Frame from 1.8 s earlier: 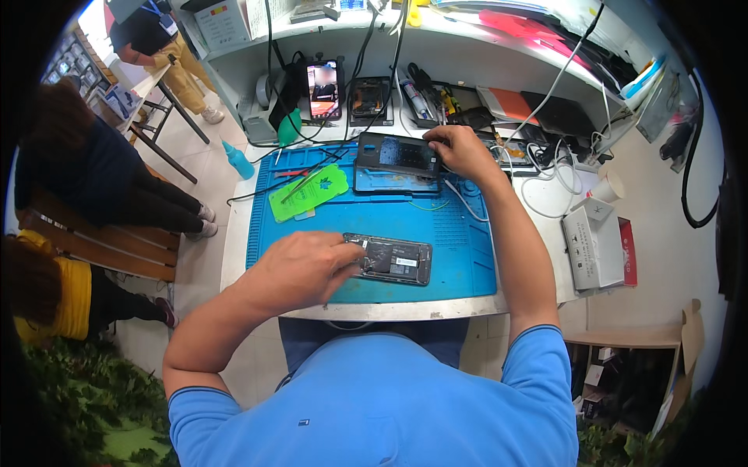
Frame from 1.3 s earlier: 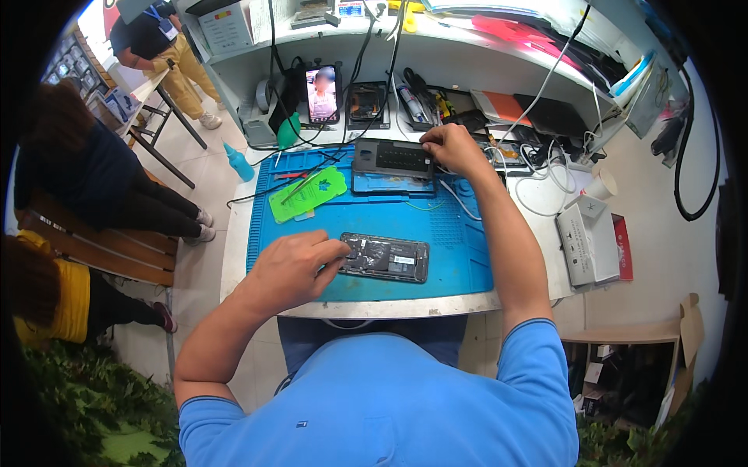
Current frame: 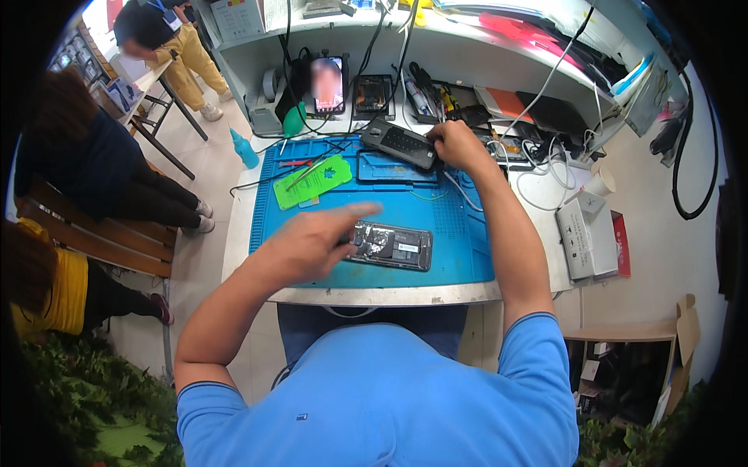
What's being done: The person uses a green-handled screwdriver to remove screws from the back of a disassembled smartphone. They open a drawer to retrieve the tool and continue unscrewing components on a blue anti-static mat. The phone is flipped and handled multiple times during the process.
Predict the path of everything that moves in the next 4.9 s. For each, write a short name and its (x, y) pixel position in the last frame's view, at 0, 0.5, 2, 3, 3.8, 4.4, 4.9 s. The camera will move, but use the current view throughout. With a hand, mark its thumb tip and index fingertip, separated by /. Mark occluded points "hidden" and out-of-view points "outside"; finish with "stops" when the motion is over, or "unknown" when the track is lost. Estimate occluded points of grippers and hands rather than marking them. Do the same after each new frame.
small black screwdriver: hidden (321, 148) (318, 213) (334, 233) hidden hidden (325, 198)
left hand: (352, 251)/(379, 209) (343, 159)/(312, 106) (333, 211)/(307, 183) (349, 239)/(343, 214) (348, 239)/(369, 228) (360, 236)/(382, 224) (324, 197)/(323, 187)
right hand: (440, 141)/(429, 134) (438, 145)/(436, 143) (470, 238)/(454, 216) (419, 267)/(424, 227) stops

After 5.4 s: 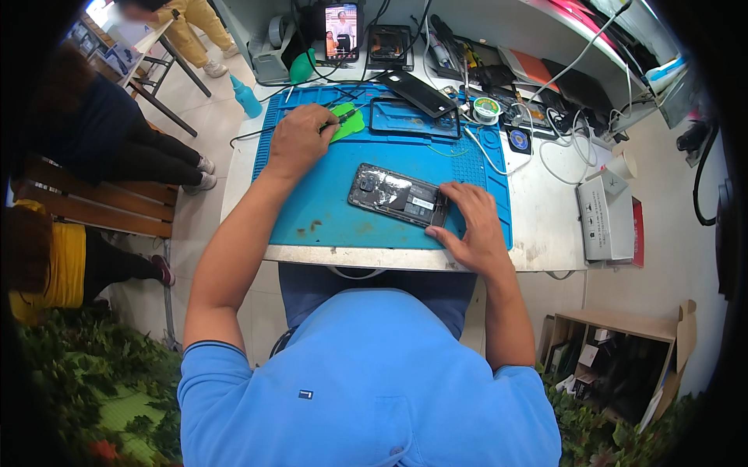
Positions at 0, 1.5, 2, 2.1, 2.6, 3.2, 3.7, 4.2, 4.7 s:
disassembled smartphone: (399, 196) (400, 191) (396, 195) (396, 195) (396, 193) (400, 191) (401, 181) stops
small black screwdriver: (339, 120) (321, 125) stops
green-handled screwdriver: hidden (368, 285) (368, 285) (368, 285) (368, 285) (368, 285) (368, 285) (368, 285) (392, 304)
white desk drawer: hidden (366, 286) (366, 286) (366, 286) (366, 286) (366, 286) (354, 303) (356, 309) (356, 309)
left hand: (335, 122)/(330, 118) (326, 81)/(343, 60) (330, 72)/(340, 61) (324, 77)/(341, 61) (325, 61)/(337, 33) (300, 289)/(312, 269) (314, 324)/(323, 310) (299, 286)/(305, 270) (398, 322)/(384, 300)
right hand: (430, 232)/(444, 187) (436, 224)/(448, 185) (430, 226)/(443, 186) (430, 227)/(443, 186) (431, 225)/(442, 184) (436, 223)/(446, 184) (438, 212)/(446, 174) (437, 213)/(447, 172) (435, 218)/(445, 171)

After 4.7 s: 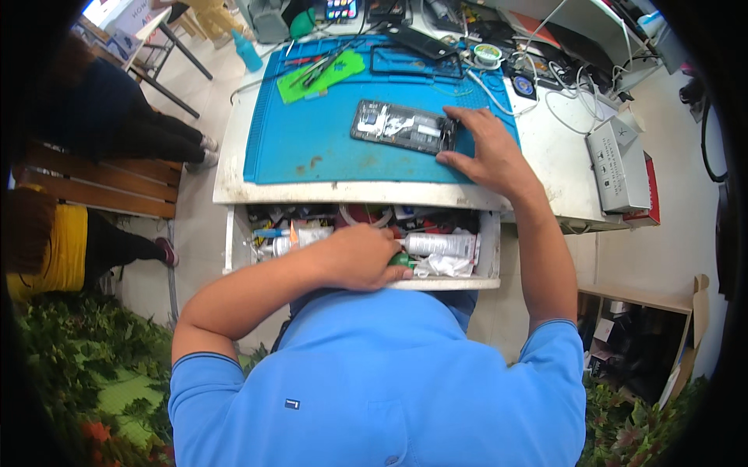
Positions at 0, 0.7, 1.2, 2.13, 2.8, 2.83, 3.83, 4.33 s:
disassembled smartphone: (403, 127) (404, 136) (379, 155) (384, 143) (382, 142) (382, 142) (374, 148) (374, 149)
green-handled screwdriver: (400, 260) (335, 243) (305, 248) (307, 219) (314, 240) (316, 243) (311, 268) (308, 263)
white desk drawer: (361, 263) (364, 246) stops
left hand: (407, 274)/(391, 253) (337, 257)/(346, 212) (294, 208)/(329, 200) (300, 205)/(319, 171) (312, 230)/(336, 196) (314, 233)/(338, 199) (312, 255)/(331, 250) (313, 246)/(321, 246)
right hand: (441, 158)/(448, 110) (439, 170)/(447, 123) (397, 204)/(421, 159) (407, 194)/(431, 143) (405, 196)/(429, 144) (405, 196)/(429, 143) (383, 212)/(412, 152) (383, 206)/(413, 153)

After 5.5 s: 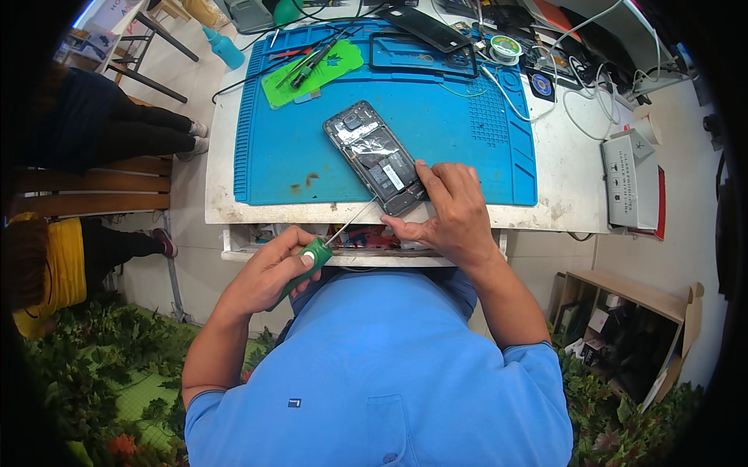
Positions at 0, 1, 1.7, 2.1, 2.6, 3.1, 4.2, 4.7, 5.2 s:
disassembled smartphone: hidden (375, 160) (375, 160) (375, 160) (375, 160) (374, 160) (374, 160) (381, 159) (404, 128)
green-handled screwdriver: (306, 264) (308, 263) (314, 265) (310, 266) (310, 266) (307, 267) (271, 271) (273, 285) (273, 283)
left hand: (310, 258)/(318, 252) (314, 258)/(322, 252) (316, 264)/(325, 255) (312, 261)/(320, 254) (314, 265)/(322, 255) (311, 272)/(322, 252) (268, 272)/(290, 248) (266, 282)/(290, 257) (267, 279)/(290, 254)

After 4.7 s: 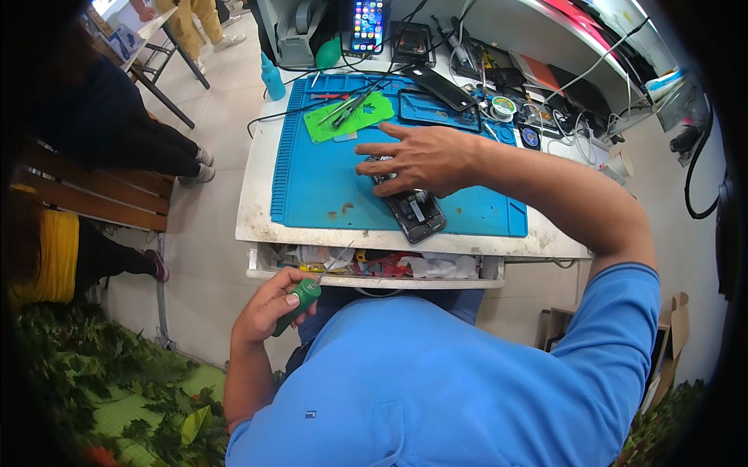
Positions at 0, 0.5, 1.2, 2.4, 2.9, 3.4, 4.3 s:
disassembled smartphone: (404, 196) (423, 173) (412, 207) (438, 166) stops
green-handled screwdriver: (298, 304) (297, 302) (316, 282) stops
left hand: (294, 299)/(315, 279) (294, 296)/(314, 278) (317, 271)/(331, 254) (319, 278)/(331, 258) unknown
right hand: (419, 184)/(381, 192) (442, 186)/(415, 148) (420, 235)/(431, 192) (448, 145)/(429, 169) (452, 141)/(424, 162) (454, 148)/(427, 165) (451, 151)/(432, 170)

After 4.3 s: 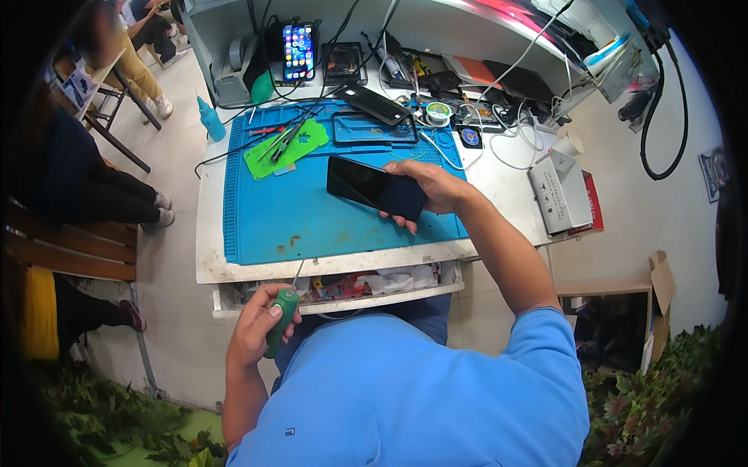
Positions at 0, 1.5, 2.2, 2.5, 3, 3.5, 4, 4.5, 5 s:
disassembled smartphone: (376, 189) (375, 187) (375, 187) (375, 187) (363, 197) (361, 195) (361, 197) (347, 190) (353, 232)
left hand: (277, 308)/(291, 290) (274, 307)/(288, 290) (274, 308)/(288, 290) (273, 308)/(288, 289) (265, 308)/(281, 287) (263, 305)/(280, 287) (262, 304)/(280, 286) (268, 303)/(283, 285) (276, 309)/(282, 294)
right hand: (388, 167)/(374, 188) (389, 147)/(365, 190) (389, 151)/(365, 191) (387, 158)/(364, 191) (357, 172)/(357, 203) (355, 172)/(358, 200) (354, 173)/(357, 202) (348, 206)/(357, 180) (357, 261)/(371, 207)

